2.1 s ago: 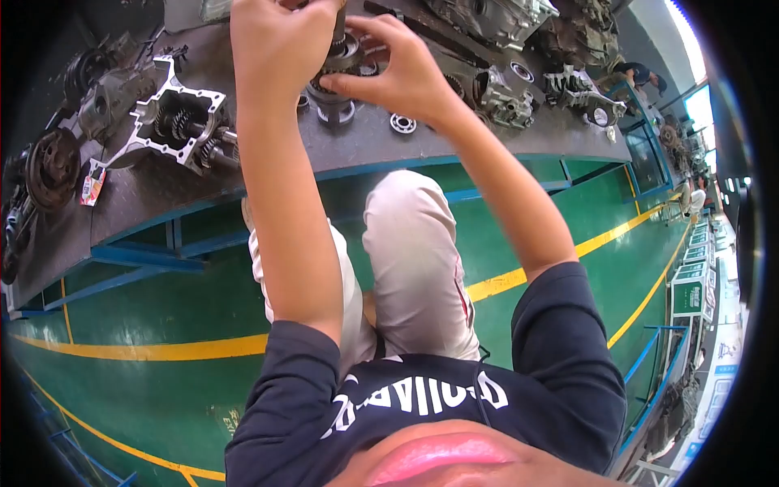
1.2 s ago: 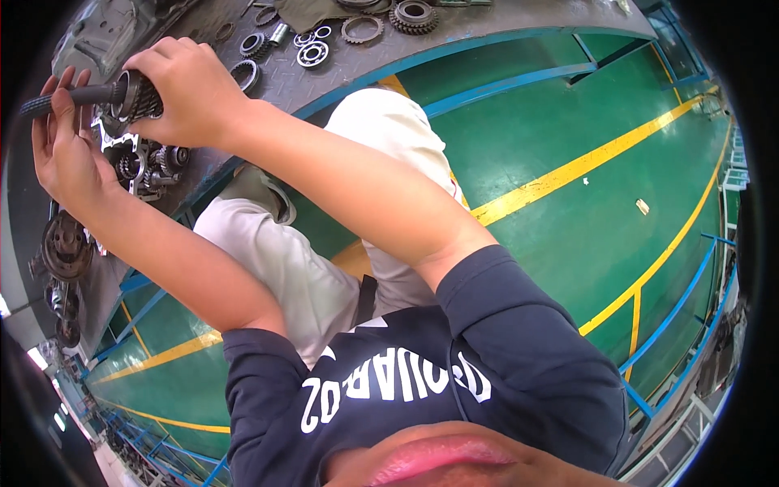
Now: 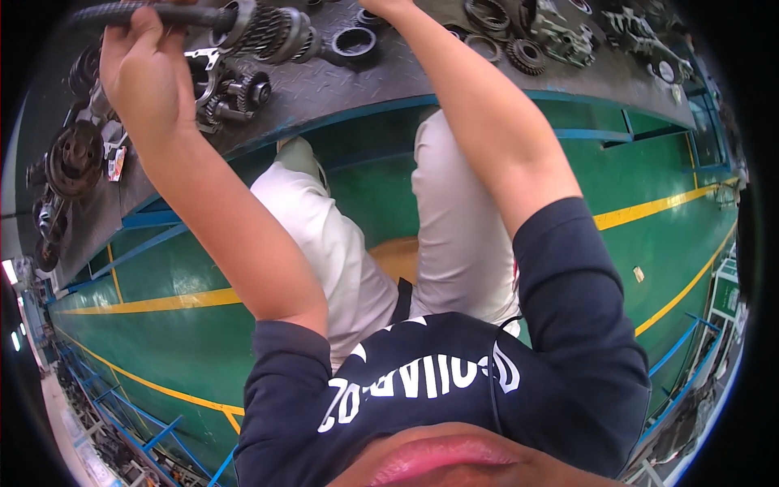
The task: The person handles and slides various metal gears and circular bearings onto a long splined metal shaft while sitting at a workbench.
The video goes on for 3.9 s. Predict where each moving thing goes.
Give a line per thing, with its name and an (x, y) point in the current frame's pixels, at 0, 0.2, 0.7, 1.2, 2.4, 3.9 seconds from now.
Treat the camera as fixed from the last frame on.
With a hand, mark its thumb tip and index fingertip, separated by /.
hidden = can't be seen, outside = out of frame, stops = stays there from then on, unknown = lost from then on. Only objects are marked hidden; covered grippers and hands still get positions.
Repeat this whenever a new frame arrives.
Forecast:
long splined shaft with gear stack: (253, 27) (255, 28) (270, 15) (284, 3) outside outside

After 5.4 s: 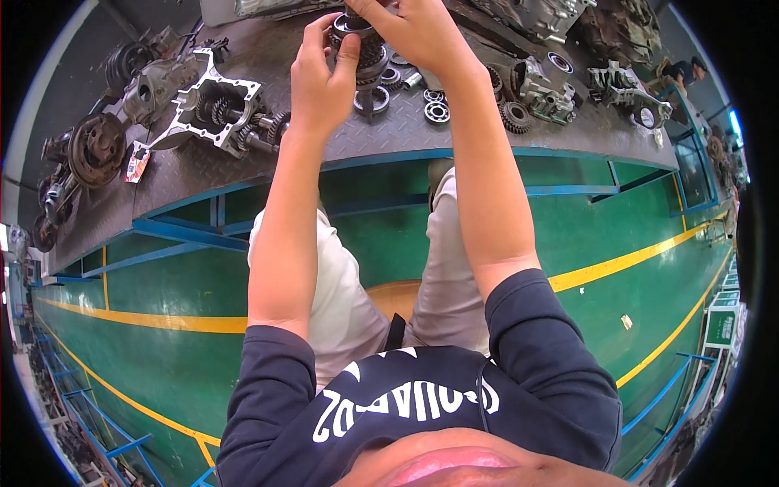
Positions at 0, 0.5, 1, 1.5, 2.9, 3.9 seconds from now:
thin brass ring: hidden hidden hidden (407, 45) (385, 10) hidden
left hand: (365, 37)/(338, 18) (375, 50)/(352, 30) (371, 48)/(342, 3) (354, 31)/(335, 3) (374, 47)/(343, 8) (358, 45)/(324, 5)
right hand: outside (361, 0)/outside (357, 5)/outside (412, 49)/(404, 40) outside (370, 58)/(370, 47)

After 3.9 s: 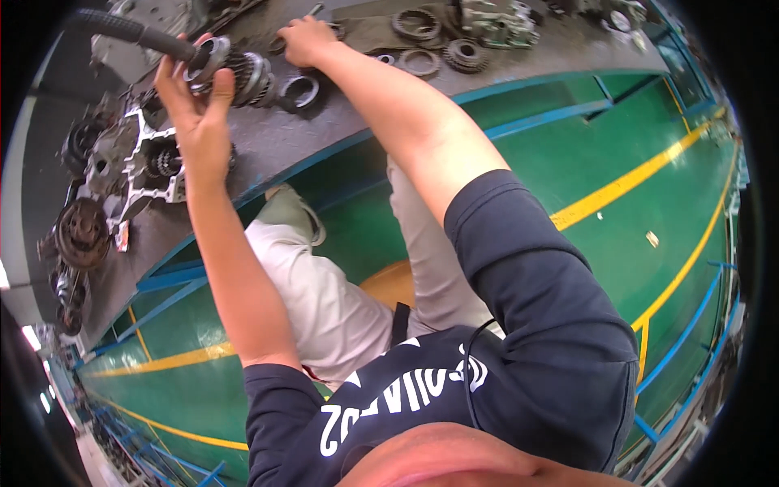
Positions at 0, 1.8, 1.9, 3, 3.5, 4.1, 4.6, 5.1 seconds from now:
long splined shaft with gear stack: (234, 71) (225, 50) (223, 52) (259, 104) (262, 112) (247, 43) (238, 48) (222, 46)
thin brass ring: hidden (196, 46) (208, 40) hidden (346, 44) stops
silver synchronizer ring: hidden hidden hidden hidden (443, 13) outside outside (205, 35)
left hand: (226, 67)/(180, 46) (259, 50)/(186, 44) (262, 47)/(187, 41) (254, 44)/(211, 23) (248, 49)/(209, 28) (268, 36)/(225, 21) (266, 43)/(200, 25) (253, 46)/(185, 45)
right hand: (285, 52)/(282, 40) (206, 38)/(184, 1) (221, 46)/(202, 10) unknown

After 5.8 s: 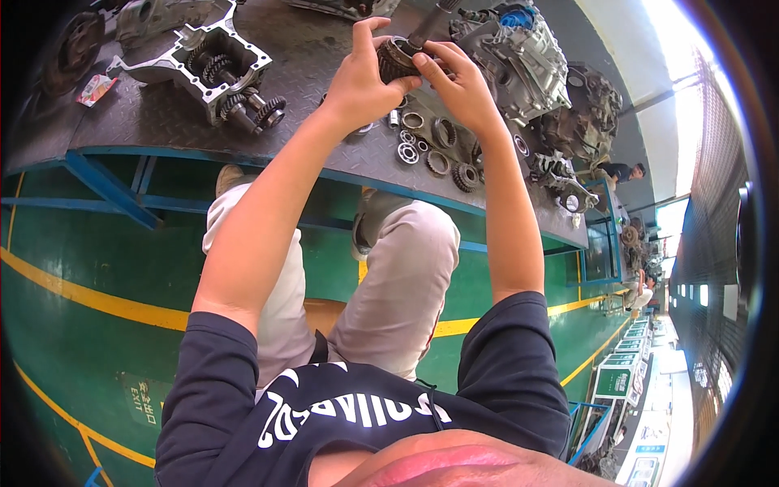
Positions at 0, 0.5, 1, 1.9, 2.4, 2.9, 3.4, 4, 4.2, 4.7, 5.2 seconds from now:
long splined shaft with gear stack: (399, 61) (390, 61) (364, 70) (377, 73) (371, 71) (371, 67) (371, 64) (369, 81) (368, 77) (370, 77) (378, 80)
silver synchronizer ring: (405, 51) (396, 47) (391, 48) (382, 50) (376, 46) (367, 37) (367, 39) (374, 52) (373, 49) (377, 50) (386, 56)
left hand: (414, 80)/(384, 24) (409, 81)/(393, 32) (376, 57)/(362, 23) (391, 77)/(375, 33) (386, 71)/(371, 33) (377, 62)/(359, 28) (374, 63)/(360, 27) (379, 78)/(375, 35) (380, 77)/(375, 33) (379, 77)/(370, 33) (393, 87)/(383, 42)
right hand: (413, 63)/(418, 48) (398, 65)/(419, 54) (356, 99)/(378, 90) (355, 120)/(400, 81) (350, 117)/(399, 86) (333, 119)/(401, 90) (340, 123)/(403, 90) (342, 102)/(361, 88) (344, 107)/(369, 96) (356, 128)/(370, 100) (360, 111)/(384, 92)

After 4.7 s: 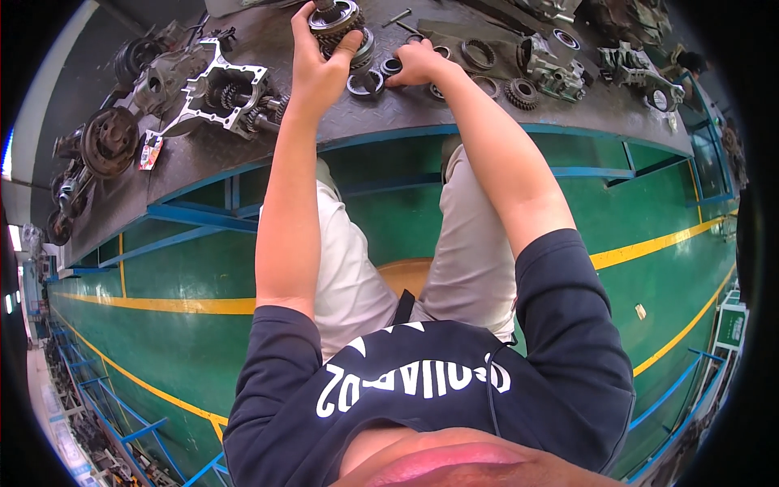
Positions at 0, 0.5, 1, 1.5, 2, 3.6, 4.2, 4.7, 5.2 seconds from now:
long splined shaft with gear stack: (346, 39) (350, 39) (343, 35) (356, 27) (361, 26) (351, 20) (360, 22) (362, 34) (377, 44)
small dark toothed gear: (392, 66) (390, 54) (405, 23) hidden hidden hidden (401, 65) (412, 71) (403, 69)
silver synchronizer ring: (333, 15) (342, 16) (336, 15) (354, 11) (358, 10) (350, 7) (357, 4) hidden hidden
left hand: (351, 35)/(319, 5) (368, 37)/(331, 6) (364, 32)/(329, 4) (378, 33)/(346, 2) (380, 29)/outside (372, 23)/outside (369, 8)/outside (350, 5)/outside (378, 1)/outside
right hand: (390, 85)/(393, 53) (380, 68)/(397, 41) (422, 7)/(394, 11) unknown

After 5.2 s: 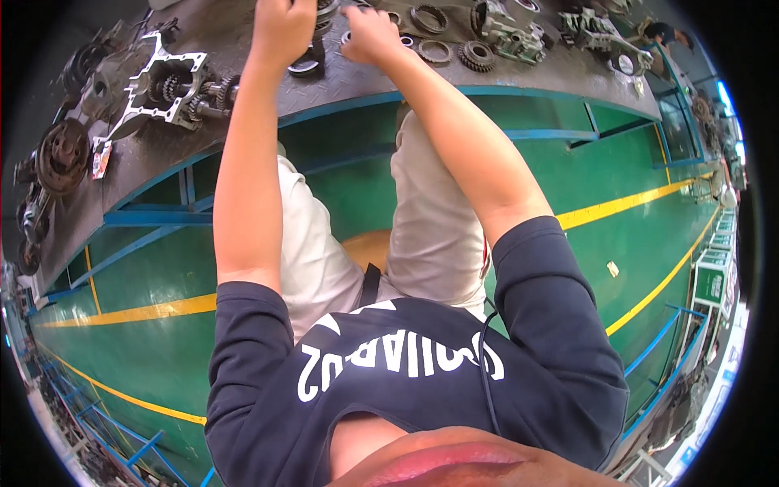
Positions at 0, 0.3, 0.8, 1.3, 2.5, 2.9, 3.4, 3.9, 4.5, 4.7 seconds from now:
long splined shaft with gear stack: (316, 15) (300, 7) (279, 9) (276, 5) (328, 12) (276, 20) (306, 33) (300, 43) (290, 34) (300, 24)
small dark toothed gear: (348, 40) (339, 48) (322, 62) (347, 54) (347, 54) (347, 54) (347, 54) (347, 54) (347, 54) hidden
silver synchronizer ring: hidden hidden outside outside outside (243, 6) hidden hidden hidden hidden
large dark toothed gear: hidden hidden hidden outside outside (306, 18) (329, 33) (328, 56) hidden hidden
left hand: outside outside outside (269, 2)/outside outside outside outside outside outside outside
right hand: (345, 37)/(342, 11) (343, 64)/(340, 50) (333, 69)/(329, 49) outside outside (310, 21)/(312, 0) (334, 22)/(327, 15) (315, 43)/(308, 37) (292, 62)/(287, 45) (310, 63)/(316, 41)

